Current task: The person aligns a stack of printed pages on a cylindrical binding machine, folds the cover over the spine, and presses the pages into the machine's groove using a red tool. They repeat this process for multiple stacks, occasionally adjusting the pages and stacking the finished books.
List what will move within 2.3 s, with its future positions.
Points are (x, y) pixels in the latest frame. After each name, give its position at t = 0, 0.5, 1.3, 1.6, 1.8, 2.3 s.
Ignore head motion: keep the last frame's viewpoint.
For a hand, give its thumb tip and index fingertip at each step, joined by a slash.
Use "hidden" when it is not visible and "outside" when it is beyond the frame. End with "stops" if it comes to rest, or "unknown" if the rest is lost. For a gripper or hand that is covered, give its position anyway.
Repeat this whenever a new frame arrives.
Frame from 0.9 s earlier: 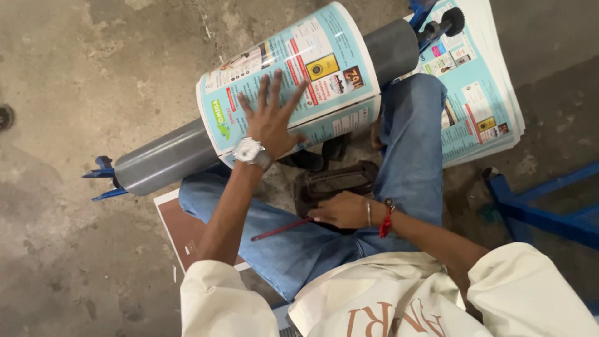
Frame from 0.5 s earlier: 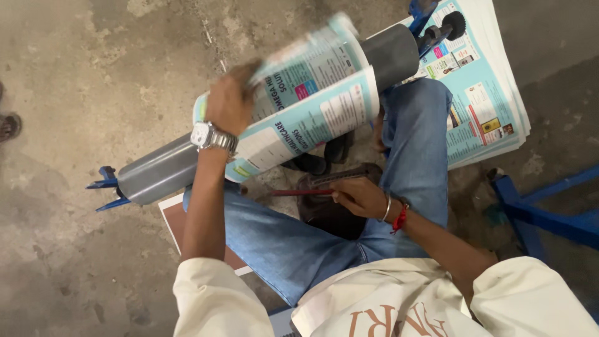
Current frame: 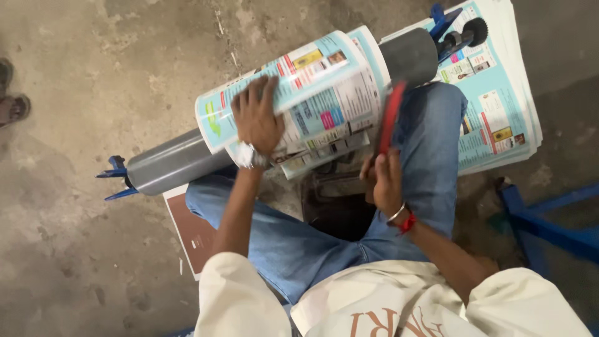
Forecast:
red blade tool with wooden handle: (387, 133) (339, 165) (371, 118) (341, 148) (343, 164) (377, 118)
left hand: (275, 115)/(275, 80) (271, 116)/(276, 81) (249, 82)/(254, 65) (261, 107)/(262, 83) (264, 118)/(270, 92) (273, 98)/(275, 74)
right hand: (381, 157)/(376, 148) (337, 159)/(333, 158) (378, 120)/(363, 121) (335, 156)/(335, 152) (325, 162)/(327, 161) (377, 124)/(362, 128)

